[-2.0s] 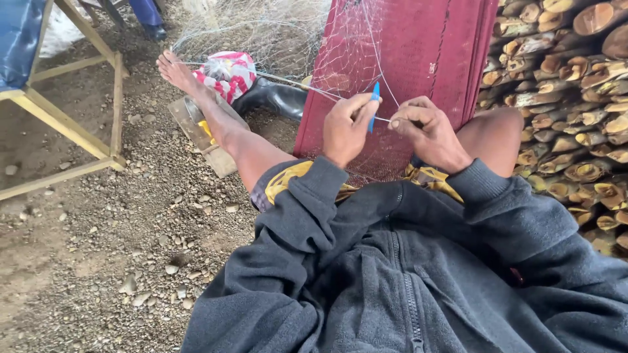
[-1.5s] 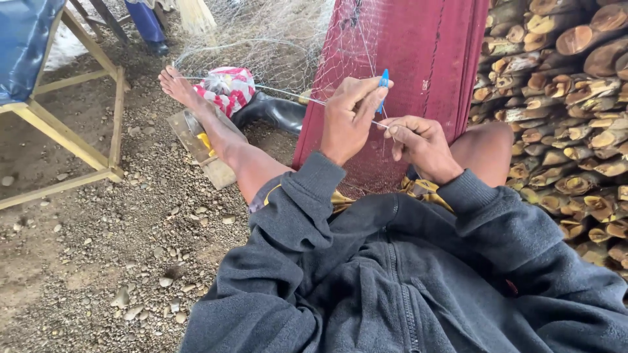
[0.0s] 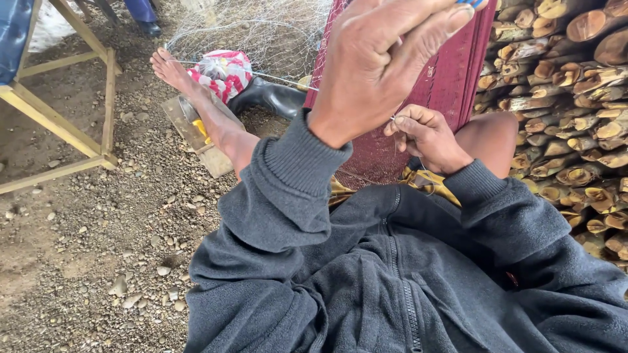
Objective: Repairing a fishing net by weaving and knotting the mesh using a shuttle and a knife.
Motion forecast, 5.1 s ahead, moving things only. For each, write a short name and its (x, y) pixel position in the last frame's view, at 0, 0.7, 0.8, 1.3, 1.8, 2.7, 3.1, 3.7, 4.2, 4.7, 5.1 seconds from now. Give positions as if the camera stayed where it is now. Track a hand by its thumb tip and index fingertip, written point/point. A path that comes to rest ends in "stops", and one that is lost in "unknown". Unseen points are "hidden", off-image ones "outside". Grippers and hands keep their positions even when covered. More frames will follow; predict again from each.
blue netting shuttle: (469, 3) (438, 38) (434, 42) (419, 59) (367, 113) (359, 97) (343, 153) (402, 198) (314, 103) (347, 132) (375, 128)
white mesh fishing net: (270, 41) (255, 38) (255, 37) (271, 37) (292, 45) (297, 46) (294, 44) (293, 45) (287, 47) stops
left hand: (455, 19)/(465, 8) (466, 23)/(490, 3) (466, 18)/outside (398, 60)/(403, 53) (361, 120)/(355, 108) (354, 109)/(377, 100) (344, 157)/(346, 152) (392, 197)/(401, 190) (335, 105)/(335, 95) (340, 137)/(342, 104) (366, 132)/(369, 97)
right hand: (395, 119)/(392, 129) (395, 117)/(393, 121) (396, 116)/(393, 124) (395, 117)/(391, 128) (394, 117)/(391, 124) (393, 119)/(389, 126) (394, 114)/(391, 122) (392, 119)/(390, 125) (383, 131)/(377, 137) (388, 126)/(383, 133) (385, 125)/(380, 133)

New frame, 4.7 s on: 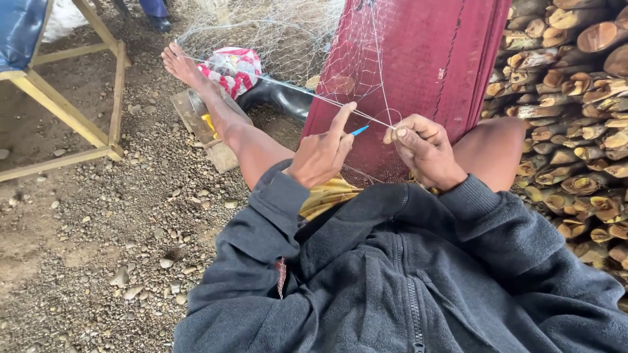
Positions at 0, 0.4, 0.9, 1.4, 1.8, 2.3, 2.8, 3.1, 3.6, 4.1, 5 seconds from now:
blue netting shuttle: (356, 132) (385, 129) (384, 116) (377, 114) (325, 117) (376, 189) (378, 199) (362, 152) (340, 127) (344, 128) (350, 122)
white mesh fishing net: (299, 49) (300, 45) (302, 44) (305, 37) (301, 38) (304, 43) (300, 44) stops
left hand: (349, 137)/(353, 104) (376, 133)/(380, 98) (385, 118)/(388, 106) (375, 109)/(388, 103) (338, 126)/(334, 107) (388, 187)/(400, 191) (398, 190)/(416, 189) (385, 148)/(405, 147) (359, 126)/(377, 125) (361, 131)/(377, 132) (345, 126)/(347, 115)
right hand: (397, 128)/(392, 135) (395, 127)/(390, 134) (396, 131)/(390, 137) (391, 128)/(386, 134) (397, 124)/(392, 131) (398, 123)/(393, 129) (393, 130)/(388, 135) (387, 124)/(384, 133) (398, 122)/(394, 132) (400, 135)/(401, 116) (391, 132)/(388, 138)

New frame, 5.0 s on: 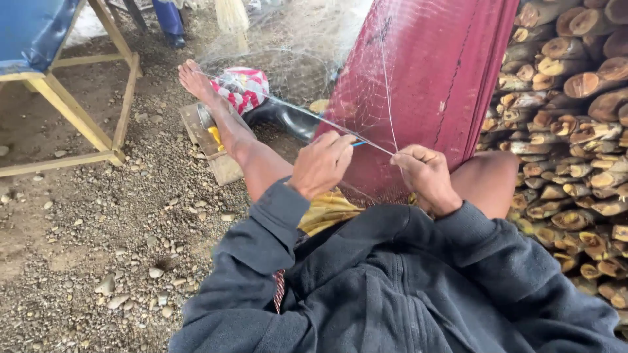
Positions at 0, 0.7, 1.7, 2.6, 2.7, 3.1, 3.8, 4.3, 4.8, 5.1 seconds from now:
blue netting shuttle: (357, 144) (379, 146) (401, 234) (361, 155) (369, 143) (341, 129) (375, 190) (340, 192) (430, 265) (328, 159)
left hand: (352, 148)/(354, 138) (377, 147)/(381, 143) (404, 226)/(413, 215) (353, 160)/(361, 129) (364, 147)/(374, 142) (336, 129)/(352, 126) (390, 205)/(397, 200) (339, 199)/(339, 189) (425, 255)/(429, 251) (328, 164)/(331, 156)
right hand: (395, 156)/(392, 161) (388, 160)/(384, 160) (395, 158)/(389, 158) (387, 163)/(381, 163) (384, 165)/(378, 165) (383, 164)/(377, 164) (389, 164)/(384, 166) (398, 157)/(392, 158) (382, 166)/(376, 165) (389, 165)/(383, 165)

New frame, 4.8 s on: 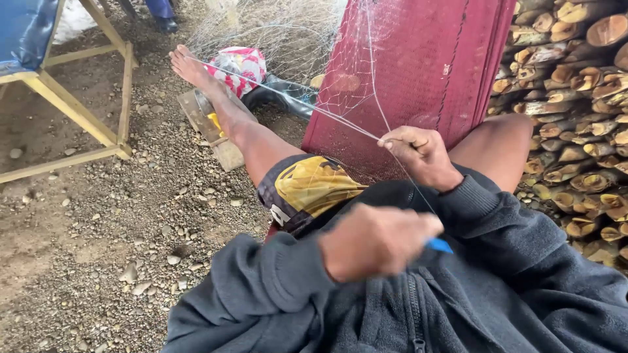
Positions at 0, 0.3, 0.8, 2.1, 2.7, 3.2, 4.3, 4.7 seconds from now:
blue netting shuttle: (437, 244) (328, 139) (344, 126) (411, 226) (415, 231) (331, 139) (356, 124) (331, 145)
left hand: (430, 235)/(435, 230) (329, 144)/(331, 135) (343, 135)/(335, 120) (410, 221)/(417, 221) (411, 232)/(425, 215) (327, 143)/(330, 132) (356, 125)/(355, 126) (339, 158)/(358, 146)
right hand: (385, 142)/(378, 141) (393, 140)/(386, 140) (389, 142)/(383, 144) (387, 140)/(381, 142) (387, 146)/(380, 147) (386, 146)/(380, 146) (376, 158)/(374, 163) (380, 154)/(374, 154)

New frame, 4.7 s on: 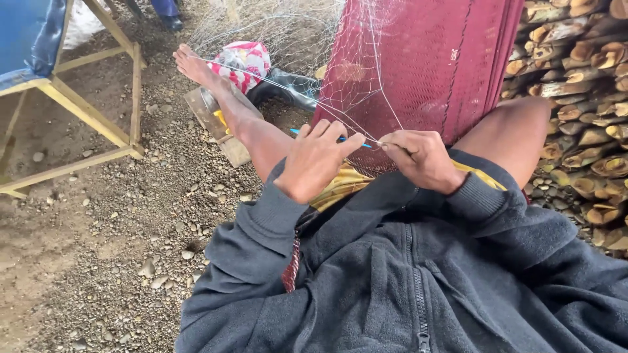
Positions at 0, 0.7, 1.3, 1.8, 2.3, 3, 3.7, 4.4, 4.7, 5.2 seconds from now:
blue netting shuttle: (334, 138) (378, 166) (398, 233) (465, 242) (411, 184) (361, 128) (366, 139) (375, 122) (300, 101) (351, 145)
white mesh fishing net: (302, 53) (303, 53) (300, 52) (290, 46) (296, 48) (294, 53) (299, 45) (299, 43) (295, 43) (292, 50)
left hand: (342, 151)/(362, 138) (370, 170)/(382, 172) (411, 223)/(423, 216) (461, 228)/(463, 213) (357, 114)/(360, 105) (362, 129)/(360, 114) (355, 144)/(365, 138) (373, 124)/(375, 117) (294, 96)/(309, 91) (365, 146)/(365, 138)
right hand: (384, 146)/(378, 146) (385, 144)/(382, 147) (392, 145)/(394, 148) (382, 144)/(379, 144) (387, 134)/(385, 141) (387, 122)/(380, 131) (387, 125)/(381, 133) (384, 130)/(381, 138) (396, 119)/(387, 126) (399, 123)/(389, 118)

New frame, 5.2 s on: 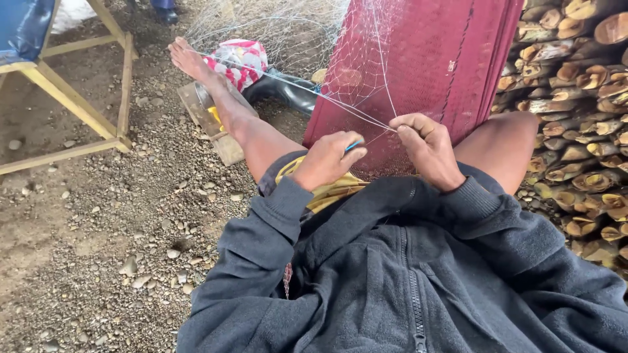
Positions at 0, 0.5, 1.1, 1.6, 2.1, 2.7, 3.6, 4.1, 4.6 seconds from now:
blue netting shuttle: (351, 147) (376, 188) (406, 202) (388, 159) (331, 128) (373, 133) (362, 141) (369, 132) (380, 132)
left hand: (365, 149)/(365, 141) (386, 184)/(396, 184) (420, 194)/(423, 197) (404, 163)/(398, 140) (349, 129)/(357, 123) (374, 138)/(364, 124) (357, 144)/(366, 140) (371, 135)/(366, 128) (381, 138)/(380, 120)
right hand: (400, 128)/(390, 122) (398, 138)/(392, 132) (384, 146)/(378, 144) (391, 143)/(391, 148) (392, 128)/(384, 139) (389, 129)/(380, 139) stops

